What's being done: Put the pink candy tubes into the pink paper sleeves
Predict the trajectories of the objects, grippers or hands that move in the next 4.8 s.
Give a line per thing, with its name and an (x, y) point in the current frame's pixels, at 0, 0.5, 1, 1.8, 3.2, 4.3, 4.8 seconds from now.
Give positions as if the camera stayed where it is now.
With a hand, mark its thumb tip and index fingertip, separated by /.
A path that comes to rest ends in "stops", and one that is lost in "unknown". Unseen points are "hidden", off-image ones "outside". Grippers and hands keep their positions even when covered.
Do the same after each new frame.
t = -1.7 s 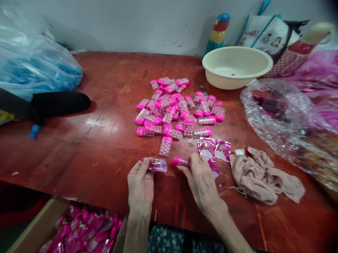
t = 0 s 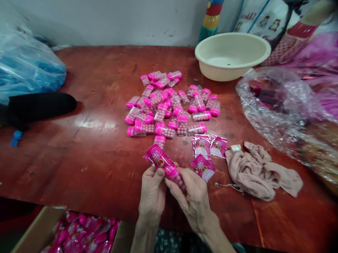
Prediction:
pink printed sleeve: (159, 159) (165, 159) (161, 157) (161, 156) (169, 154) (167, 157) (160, 159)
pink-capped candy tube: (176, 177) (180, 176) (176, 174) (172, 173) (175, 169) (174, 171) (172, 172)
left hand: (164, 167)/(168, 164) (168, 169)/(174, 165) (170, 165)/(171, 164) (163, 162)/(163, 162) (167, 162)/(176, 159) (171, 167)/(174, 162) (166, 164)/(173, 161)
right hand: (170, 181)/(169, 177) (170, 178)/(170, 180) (174, 187)/(170, 184) (169, 176)/(169, 185) (174, 171)/(173, 182) (170, 177)/(168, 181) (171, 183)/(169, 180)

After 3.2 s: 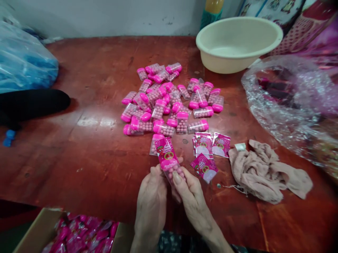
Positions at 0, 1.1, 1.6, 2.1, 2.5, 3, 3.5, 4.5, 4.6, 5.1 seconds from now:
pink printed sleeve: (167, 155) (165, 157) (158, 160) (163, 163) (170, 165) (163, 177) hidden hidden hidden hidden
pink-capped candy tube: (174, 172) (173, 173) (171, 175) (172, 176) (175, 175) (166, 183) hidden hidden hidden hidden
left hand: (164, 164)/(175, 160) (169, 170)/(172, 164) (164, 166)/(172, 162) (164, 170)/(176, 173) (174, 173)/(182, 179) (168, 188)/(182, 187) unknown
right hand: (173, 174)/(171, 185) (168, 179)/(166, 184) (169, 187)/(167, 183) (167, 189)/(165, 185) (168, 182)/(173, 205) (161, 197)/(167, 226) (261, 191)/(261, 175) (216, 163)/(211, 162) (218, 163)/(212, 161) (204, 176)/(204, 169)

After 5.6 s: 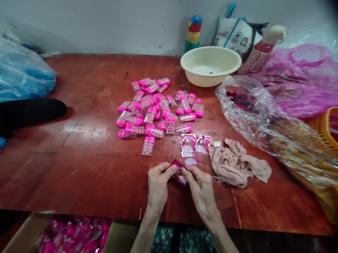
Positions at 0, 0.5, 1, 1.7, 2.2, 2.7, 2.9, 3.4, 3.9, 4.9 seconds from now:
pink printed sleeve: (180, 172) (179, 175) (175, 172) (164, 174) (126, 169) (131, 168) (135, 168) (140, 163) (141, 156) (150, 156)
pink-capped candy tube: (148, 145) (148, 145) (148, 145) (148, 145) (149, 146) (152, 169) (156, 174) (159, 172) (159, 169) (162, 172)
left hand: (177, 167)/(177, 169) (174, 165)/(177, 174) (171, 167)/(171, 168) (163, 169)/(163, 169) (119, 165)/(116, 165) (125, 163)/(123, 163) (131, 162)/(131, 161) (138, 161)/(135, 154) (148, 159)/(148, 157) (158, 160)/(166, 160)
right hand: (183, 169)/(182, 179) (184, 168)/(186, 183) (181, 168)/(178, 174) (171, 172)/(171, 184) (144, 150)/(152, 141) (146, 180)/(147, 165) (150, 184)/(147, 169) (151, 183)/(149, 165) (155, 176)/(154, 169) (157, 176)/(155, 170)

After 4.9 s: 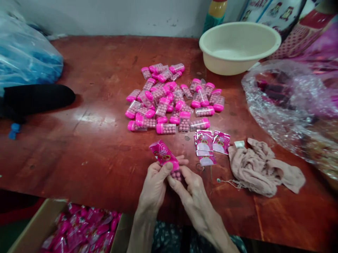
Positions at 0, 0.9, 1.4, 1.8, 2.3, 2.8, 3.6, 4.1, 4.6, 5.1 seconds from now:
pink printed sleeve: (163, 154) (169, 155) (181, 151) (178, 150) (181, 152) (184, 153) (176, 150) (172, 150) (175, 158) (148, 147)
pink-capped candy tube: (175, 171) (173, 180) (176, 172) (174, 169) (177, 175) (178, 174) (171, 173) (183, 169) (189, 179) (186, 170)
left hand: (173, 160)/(182, 160) (178, 172)/(180, 178) (189, 172)/(179, 162) (183, 168)/(174, 157) (170, 162)/(173, 158) (169, 160)/(172, 158) (161, 160)/(166, 159) (175, 167)/(173, 161) (187, 164)/(194, 160) (146, 145)/(165, 144)
right hand: (172, 177)/(168, 169) (182, 167)/(179, 162) unknown

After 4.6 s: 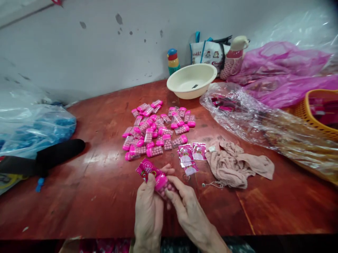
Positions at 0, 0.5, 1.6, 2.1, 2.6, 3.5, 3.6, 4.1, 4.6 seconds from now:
pink printed sleeve: (148, 171) (135, 170) (162, 180) (160, 182) (164, 180) (155, 179) (157, 180) (155, 179) (153, 180)
pink-capped candy tube: (164, 186) (170, 182) hidden hidden hidden hidden hidden (176, 182) (180, 178)
left hand: (155, 173)/(165, 171) (134, 169)/(147, 164) (153, 178)/(153, 173) (156, 179)/(157, 176) (158, 177)/(159, 175) (148, 177)/(150, 176) (149, 177)/(152, 176) (149, 176)/(150, 175) (147, 178)/(148, 175)
right hand: (169, 191)/(160, 182) (174, 189)/(169, 176) (174, 174)/(168, 175) (174, 177)/(166, 181) (182, 172)/(174, 172) (165, 178)/(163, 185) (168, 175)/(166, 176) (181, 172)/(177, 168) (174, 182)/(177, 182)

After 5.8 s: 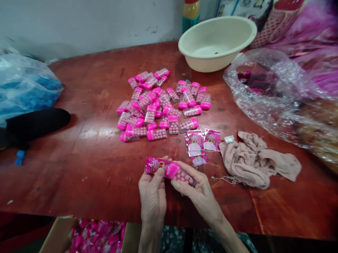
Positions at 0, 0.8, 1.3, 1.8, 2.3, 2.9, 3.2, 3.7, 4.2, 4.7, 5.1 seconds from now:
pink printed sleeve: (158, 167) (160, 160) (157, 166) (157, 162) (158, 165) (156, 165) (158, 163) (158, 164) (165, 156) (182, 160) (179, 159)
pink-capped candy tube: (179, 174) (176, 177) (175, 181) (174, 178) (176, 181) (175, 181) (176, 181) (176, 183) (175, 178) (184, 186) (176, 183)
left hand: (164, 165)/(160, 159) (166, 166)/(175, 165) (164, 176)/(177, 169) (168, 168)/(175, 166) (168, 169)/(180, 168) (163, 167)/(179, 166) (164, 166)/(177, 168) (175, 173)/(184, 173) (173, 169)/(182, 164) (188, 182)/(190, 174) (180, 177)/(176, 172)
right hand: (174, 181)/(172, 164) (170, 182)/(166, 179) (167, 187)/(170, 194) (169, 181)/(164, 177) (168, 185)/(166, 189) (170, 184)/(173, 197) (173, 182)/(180, 198) (170, 187)/(169, 193) (178, 173)/(173, 192) (189, 166)/(185, 182) (184, 170)/(176, 179)

